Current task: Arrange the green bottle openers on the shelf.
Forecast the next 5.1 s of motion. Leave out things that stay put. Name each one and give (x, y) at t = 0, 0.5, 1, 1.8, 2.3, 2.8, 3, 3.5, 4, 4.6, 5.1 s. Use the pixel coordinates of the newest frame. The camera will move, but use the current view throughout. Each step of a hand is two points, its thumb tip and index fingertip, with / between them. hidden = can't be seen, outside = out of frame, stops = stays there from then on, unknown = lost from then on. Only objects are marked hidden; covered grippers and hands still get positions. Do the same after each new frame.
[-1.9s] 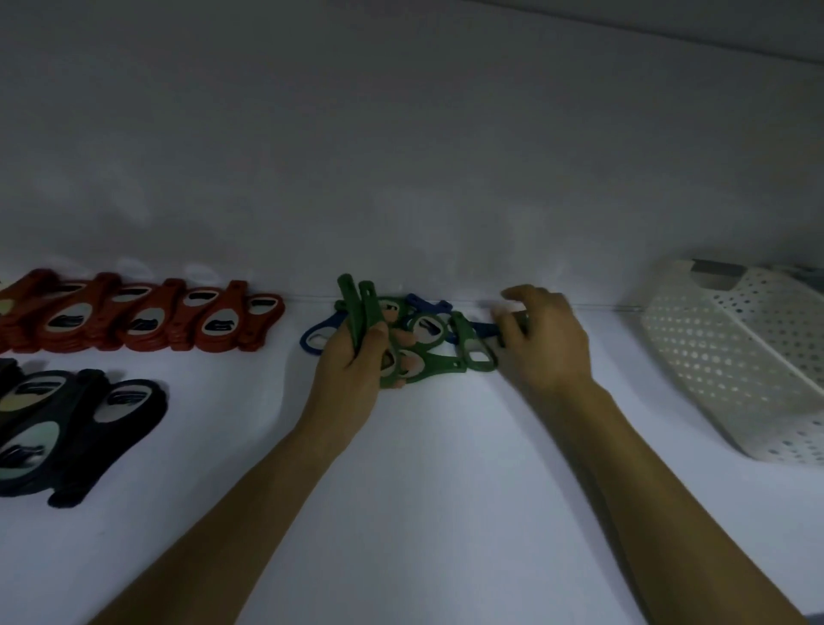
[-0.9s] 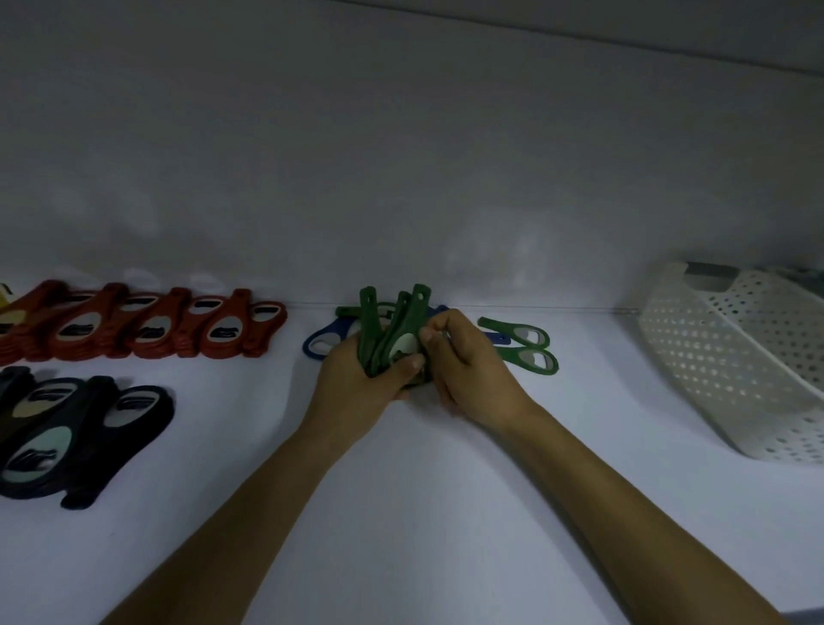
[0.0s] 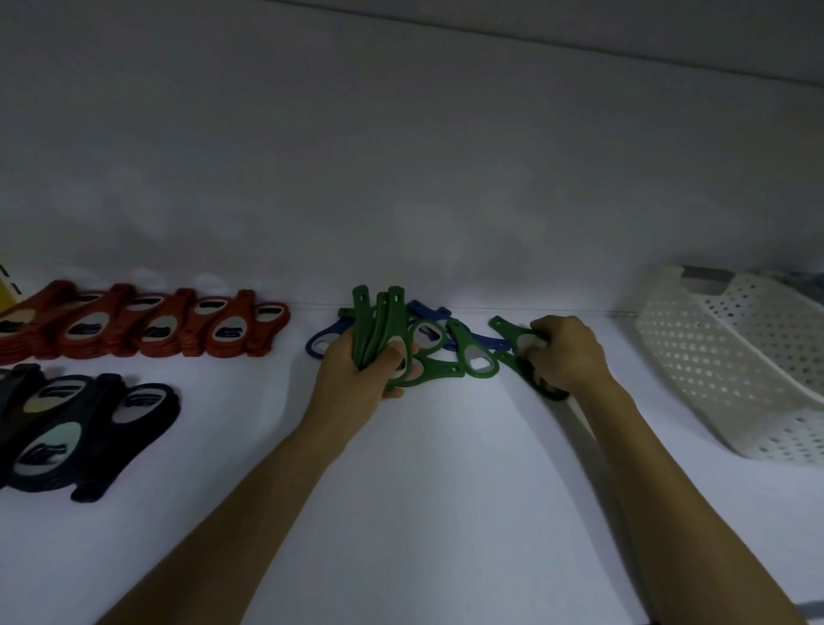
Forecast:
bunch of green bottle openers: (381, 332) (391, 324) (389, 334) (385, 335) (410, 349) (420, 364) (417, 365) (216, 398) outside outside outside
left hand: (402, 343)/(407, 329) (410, 336)/(408, 317) (407, 346)/(407, 325) (406, 334)/(415, 337) (452, 371)/(435, 339) (436, 391)/(445, 361) (437, 396)/(435, 360) (154, 382)/(172, 358) outside outside outside
right hand: (529, 338)/(527, 329) (427, 335)/(432, 336) (498, 360)/(511, 349) (492, 388)/(509, 376) (432, 332)/(435, 318) (375, 363)/(383, 329) (380, 350)/(368, 333) (153, 379)/(140, 352) outside outside outside

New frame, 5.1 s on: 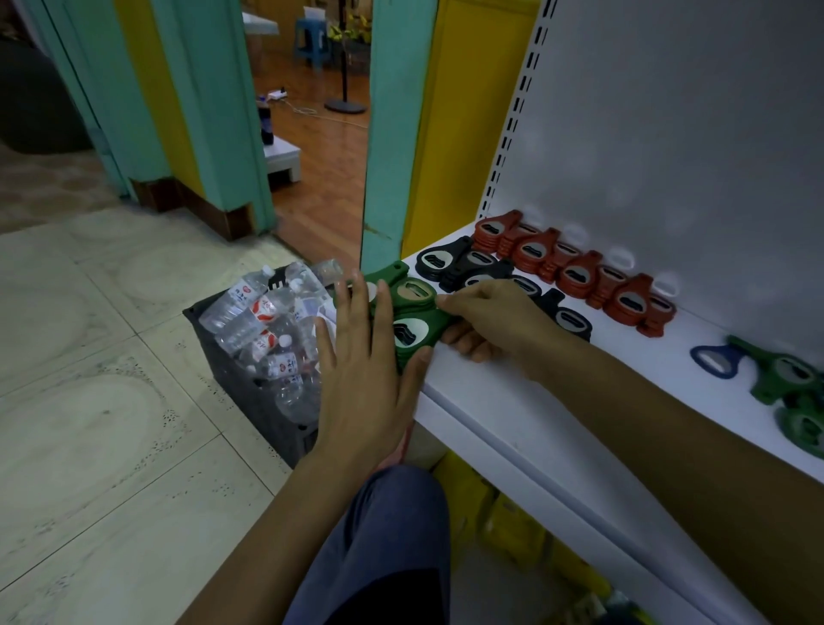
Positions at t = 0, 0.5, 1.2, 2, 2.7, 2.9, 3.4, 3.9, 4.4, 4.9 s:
bunch of green bottle openers: (415, 330) (417, 327) (356, 316) stops
bunch of green bottle openers: (796, 393) (796, 393) (796, 393) (815, 411) (746, 385) (736, 379) (734, 375) (731, 376) (724, 359) (710, 349)
left hand: (424, 341)/(378, 279) (423, 341)/(400, 301) (776, 418)/(775, 352) outside outside outside outside (809, 375)/outside (787, 368)/(819, 352) (786, 367)/(804, 340)
right hand: (437, 296)/(439, 319) (439, 289)/(442, 316) (793, 407)/(785, 405) outside outside/(823, 429) outside outside/(814, 400) outside/(821, 433) outside outside

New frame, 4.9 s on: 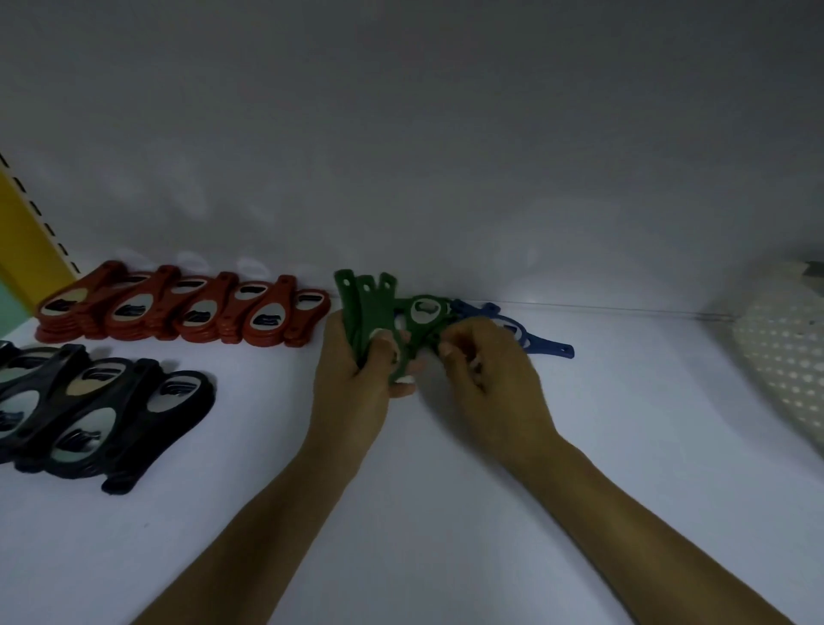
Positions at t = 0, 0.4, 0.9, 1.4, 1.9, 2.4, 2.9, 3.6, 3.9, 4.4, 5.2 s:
bunch of green bottle openers: (371, 322) (355, 318) (373, 321) (407, 332) (395, 325) (407, 329) (356, 311) (387, 313) (437, 339) (443, 353) outside
left hand: (389, 330)/(384, 299) (364, 322)/(365, 296) (391, 321)/(390, 310) (427, 343)/(422, 319) (421, 346)/(412, 323) (425, 341)/(417, 317) (379, 321)/(364, 289) (415, 336)/(388, 301) (433, 371)/(427, 339) (434, 378)/(414, 325) outside
right hand: (442, 344)/(439, 349) (392, 362)/(411, 342) (498, 314)/(472, 310) (456, 310)/(473, 309) (465, 327)/(460, 325) (465, 312)/(451, 309) (421, 300)/(424, 306) (410, 311)/(402, 328) (408, 327)/(411, 302) (401, 329)/(397, 292) outside

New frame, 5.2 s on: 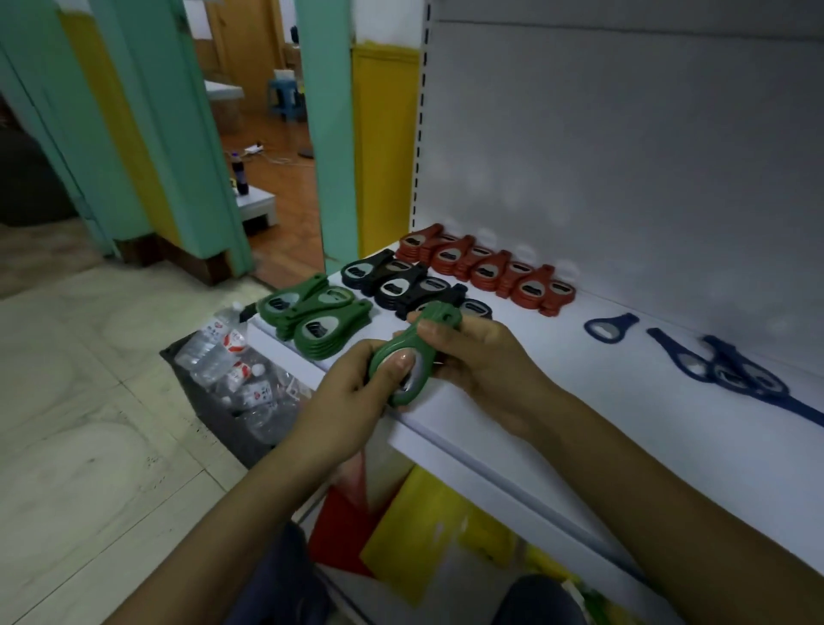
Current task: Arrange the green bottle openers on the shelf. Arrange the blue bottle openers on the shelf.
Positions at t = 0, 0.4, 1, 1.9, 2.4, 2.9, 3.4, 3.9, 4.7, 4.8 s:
bunch of green bottle openers: (412, 354) (427, 331) (428, 325) (367, 345) (372, 335) stops
bunch of blue bottle openers: (727, 369) (727, 369) (727, 369) (727, 369) (727, 369) (727, 369) (727, 369) (701, 368) (651, 342) (645, 342)
left hand: (410, 352)/(406, 361) (439, 356)/(408, 313) (445, 361)/(410, 299) (347, 363)/(329, 312) (347, 354)/(344, 334) (351, 357)/(345, 326) (609, 390)/(614, 352) (707, 398)/(713, 364) (665, 340)/(679, 344) (660, 343)/(678, 342)
right hand: (421, 326)/(404, 325) (404, 316)/(401, 319) (419, 319)/(429, 299) (376, 351)/(373, 331) (372, 351)/(386, 365) (374, 360)/(386, 363) (657, 364)/(657, 370) (746, 374)/(738, 385) (718, 379)/(724, 372) (729, 371)/(715, 378)

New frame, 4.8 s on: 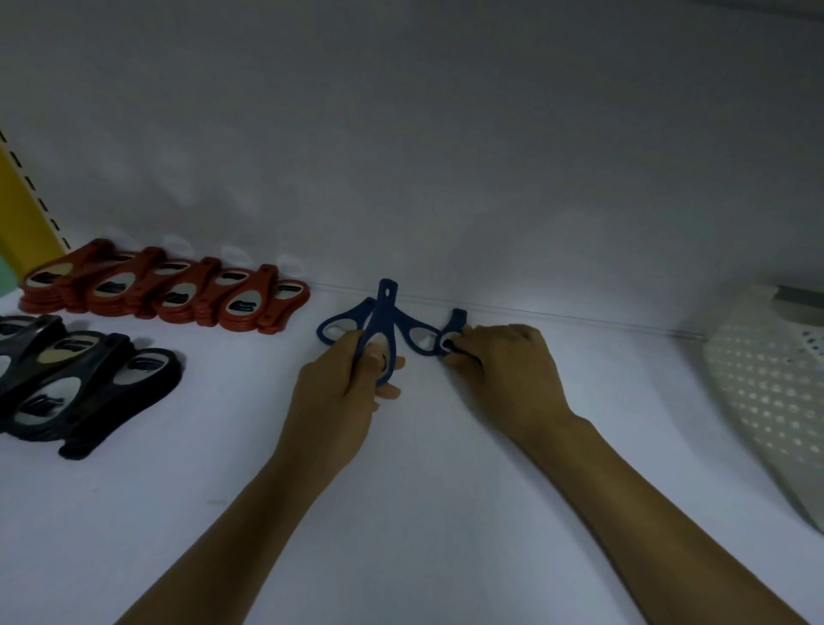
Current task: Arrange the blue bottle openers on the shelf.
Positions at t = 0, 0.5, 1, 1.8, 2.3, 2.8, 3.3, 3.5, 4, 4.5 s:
bunch of blue bottle openers: (380, 332) (367, 332) (381, 334) (379, 337) (365, 342) (365, 336) (350, 335) (346, 335) (359, 342) (309, 326)
left hand: (374, 342)/(391, 335) (356, 332)/(380, 340) (379, 332)/(397, 339) (394, 334)/(405, 329) (373, 334)/(380, 331) (352, 314)/(372, 320) (352, 323)/(356, 319) (354, 324)/(352, 320) (359, 322)/(365, 316) (307, 313)/(306, 294)
right hand: (452, 343)/(448, 349) (390, 372)/(381, 341) (389, 373)/(390, 369) (386, 391)/(399, 392) (453, 345)/(458, 339) (420, 351)/(407, 333) (405, 368)/(418, 320) (408, 369)/(413, 348) (428, 342)/(419, 348) (386, 334)/(370, 325)

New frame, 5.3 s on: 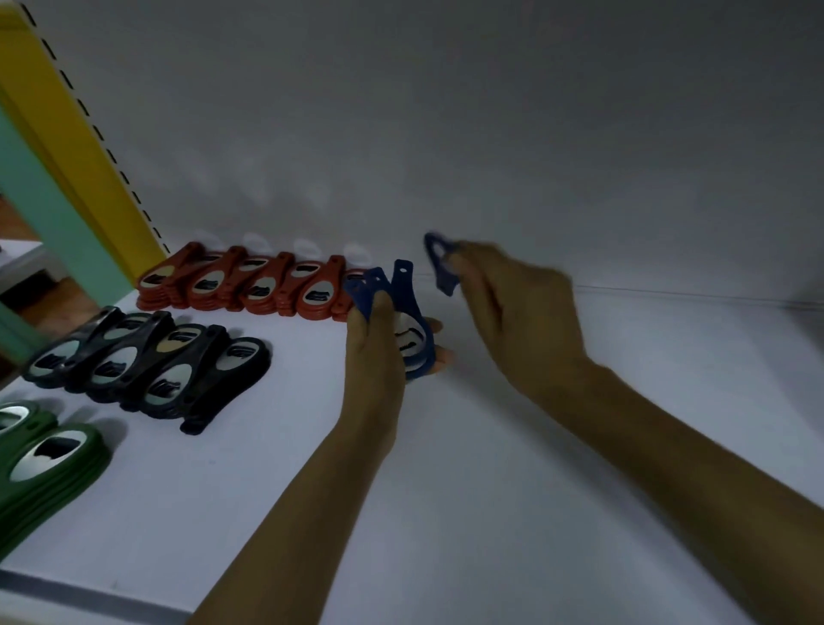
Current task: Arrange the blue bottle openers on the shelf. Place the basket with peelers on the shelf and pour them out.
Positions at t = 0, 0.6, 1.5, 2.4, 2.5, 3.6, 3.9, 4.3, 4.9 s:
bunch of blue bottle openers: (397, 322) (435, 306) (478, 331) (284, 390) (245, 422) (293, 376) (297, 383) (290, 386) (276, 409)
left hand: (383, 289)/(407, 291) (448, 325)/(434, 295) (475, 360)/(472, 322) (314, 372)/(321, 392) (277, 400)/(290, 414) (320, 384)/(278, 347) (321, 389)/(277, 352) (327, 388)/(272, 351) (607, 433)/(598, 300)
right hand: (458, 264)/(446, 266) (421, 320)/(430, 296) (440, 310)/(434, 291) (314, 309)/(295, 315) (294, 336)/(269, 343) (303, 334)/(320, 340) (309, 334)/(326, 345) (302, 335)/(327, 348) (616, 383)/(652, 288)

